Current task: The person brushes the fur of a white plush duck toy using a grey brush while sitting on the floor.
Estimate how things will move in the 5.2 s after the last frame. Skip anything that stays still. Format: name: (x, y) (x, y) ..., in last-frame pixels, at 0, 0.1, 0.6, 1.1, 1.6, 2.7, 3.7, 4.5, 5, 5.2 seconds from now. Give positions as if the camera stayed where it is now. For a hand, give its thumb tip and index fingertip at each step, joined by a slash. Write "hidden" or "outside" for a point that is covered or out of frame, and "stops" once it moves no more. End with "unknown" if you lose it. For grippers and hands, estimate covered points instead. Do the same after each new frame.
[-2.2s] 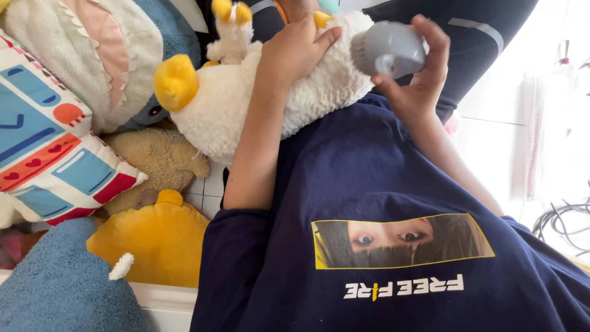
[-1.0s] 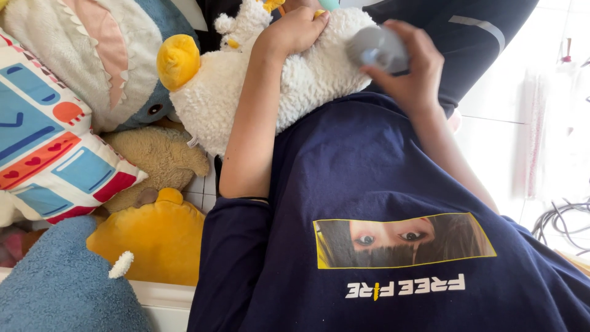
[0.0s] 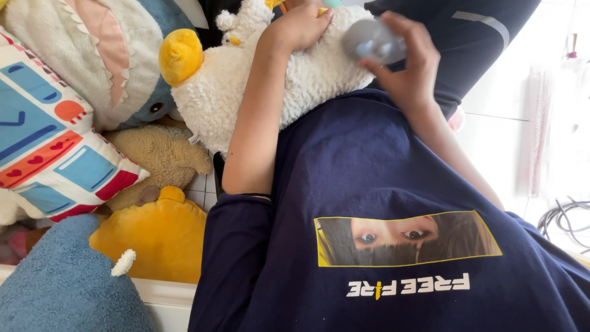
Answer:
grey scrub brush: (373, 42) (401, 26) (386, 32) (382, 33) (361, 46) (380, 37) (374, 40) (366, 50) (358, 52) (391, 26)
left hand: (329, 11)/(320, 28) (331, 10)/(321, 22) (329, 13)/(326, 17) (331, 13)/(321, 22) (328, 14)/(329, 13) (332, 13)/(319, 16) (331, 14)/(324, 13) (335, 10)/(315, 19) (306, 55)/(279, 41) (289, 50)/(259, 46)
right hand: (355, 59)/(387, 17) (385, 37)/(419, 3) (376, 49)/(403, 8) (372, 50)/(394, 13) (351, 64)/(371, 29) (367, 53)/(393, 18) (363, 58)/(384, 23) (358, 65)/(374, 32) (350, 69)/(366, 35) (376, 42)/(408, 6)

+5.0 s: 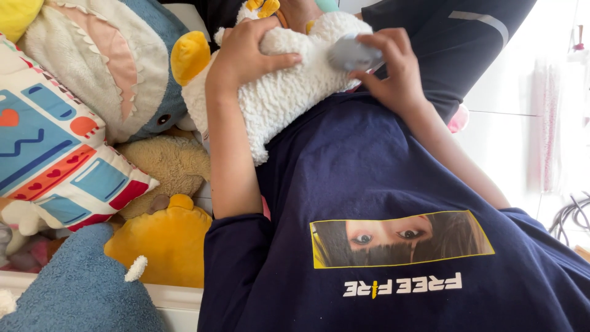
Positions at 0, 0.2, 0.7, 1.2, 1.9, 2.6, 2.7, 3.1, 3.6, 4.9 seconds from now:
grey scrub brush: (355, 54) (385, 28) (377, 16) (381, 16) (335, 44) (384, 14) (395, 12) (375, 16) (364, 20) (360, 8)
left hand: (303, 59)/(277, 47) (287, 55)/(258, 53) (279, 47)/(252, 60) (270, 40)/(250, 61) (277, 50)/(251, 61) (291, 60)/(271, 66) (292, 59)/(272, 66) (295, 63)/(275, 68) (297, 65)/(276, 70) (292, 50)/(272, 63)
right hand: (348, 71)/(362, 38) (372, 44)/(401, 7) (364, 28)/outside (369, 26)/outside (325, 65)/(335, 25) (368, 29)/(395, 0) (379, 24)/outside (363, 36)/(386, 0) (355, 39)/(372, 5) (350, 18)/(390, 12)

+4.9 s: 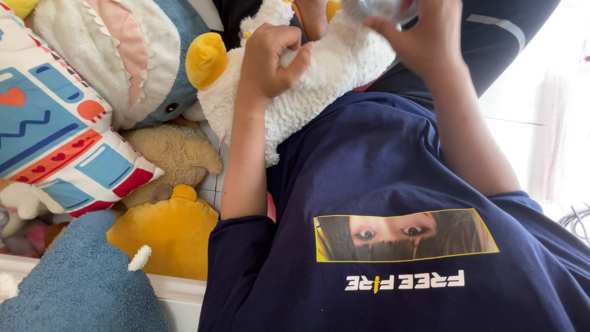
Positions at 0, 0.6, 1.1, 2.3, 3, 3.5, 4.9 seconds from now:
grey scrub brush: (378, 9) (362, 60) (367, 48) (355, 73) (385, 39) (377, 53) (373, 62)
left hand: (309, 48)/(287, 60) (298, 25)/(275, 47) (284, 10)/(262, 35) (276, 13)/(252, 40) (291, 53)/(270, 76) (307, 65)/(289, 80) (324, 84)/(307, 97)
right hand: (367, 19)/(408, 15) (345, 91)/(370, 29) (356, 69)/(377, 24) (339, 94)/(354, 53) (373, 58)/(392, 14) (366, 79)/(375, 30) (359, 92)/(381, 39)

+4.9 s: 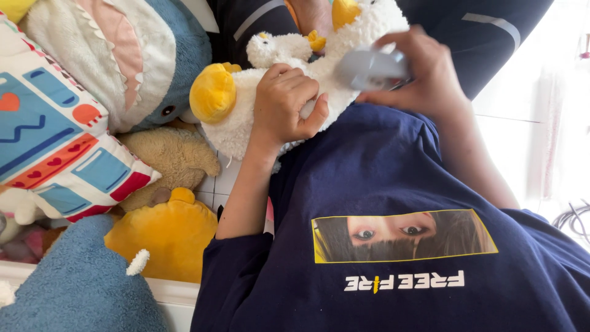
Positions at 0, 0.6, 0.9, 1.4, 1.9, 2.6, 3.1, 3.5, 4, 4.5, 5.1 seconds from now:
white plush duck toy: (297, 92) (302, 79) (297, 81) (300, 84) (302, 83) (301, 86) (306, 84) stops
grey scrub brush: (372, 70) (368, 65) (410, 22) (423, 17) (429, 8) (385, 27) (399, 17) (419, 10) (410, 17) outside (411, 13)
left hand: (323, 94)/(306, 107) (324, 89)/(309, 103) (326, 97)/(311, 106) (331, 98)/(316, 107) (333, 97)/(319, 104) (336, 97)/(322, 103) (338, 91)/(325, 100) (333, 86)/(322, 98) (330, 87)/(317, 103) stops
right hand: (358, 100)/(379, 48) (362, 93)/(363, 53) (393, 46)/outside (408, 40)/outside (406, 25)/outside (366, 53)/(391, 6) (379, 45)/outside (399, 31)/outside (391, 37)/outside (416, 20)/outside (392, 37)/outside

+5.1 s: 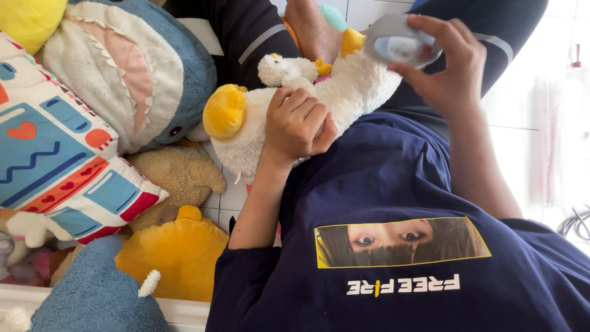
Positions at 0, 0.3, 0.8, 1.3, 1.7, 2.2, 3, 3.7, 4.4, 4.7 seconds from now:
white plush duck toy: (306, 107) (304, 106) (301, 104) (299, 103) (293, 94) (289, 90) (287, 85) (286, 77) stops
grey scrub brush: (402, 41) (388, 61) (374, 81) (370, 91) (375, 89) (382, 77) (356, 95) (371, 81) (382, 74) (371, 78)
left hand: (325, 111)/(315, 124) (322, 108)/(311, 120) (312, 101)/(304, 115) (304, 91)/(294, 107) (295, 63)/(282, 83) (282, 37)/(265, 62) (269, 24)/(251, 51) (263, 10)/(244, 37) stops
right hand: (386, 63)/(413, 22) (377, 83)/(396, 40) (366, 105)/(376, 63) (363, 117)/(369, 74) (365, 118)/(380, 70) (371, 96)/(388, 59) (354, 114)/(356, 85) (365, 98)/(372, 70) (375, 91)/(384, 64) (361, 102)/(377, 69)

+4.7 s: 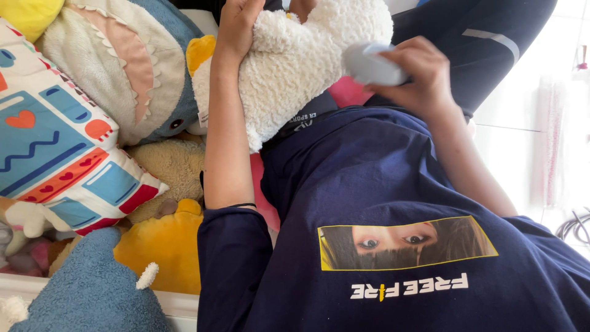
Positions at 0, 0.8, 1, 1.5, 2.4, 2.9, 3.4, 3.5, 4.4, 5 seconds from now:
white plush duck toy: (286, 64) (285, 64) (284, 63) (283, 65) (304, 73) (302, 79) (297, 82) (296, 77) (292, 68) (288, 61)
grey scrub brush: (374, 65) (370, 67) (418, 36) (408, 38) (388, 49) (414, 32) (397, 49) (406, 43) (413, 36) (422, 36)
left hand: outside/(242, 19) outside/(245, 23) outside/(245, 22) (273, 7)/(250, 34) (341, 84)/(318, 97) (326, 82)/(287, 37) (306, 68)/(273, 90) (297, 61)/(266, 90) (312, 38)/(279, 54) (313, 24)/(281, 23)
right hand: (362, 89)/(380, 55) (363, 85)/(371, 55) (398, 58)/(427, 28) (389, 57)/(414, 28) (374, 73)/(398, 35) (395, 53)/(424, 20) (381, 72)/(405, 33) (385, 67)/(416, 31) (397, 56)/(422, 26) (400, 56)/(428, 21)

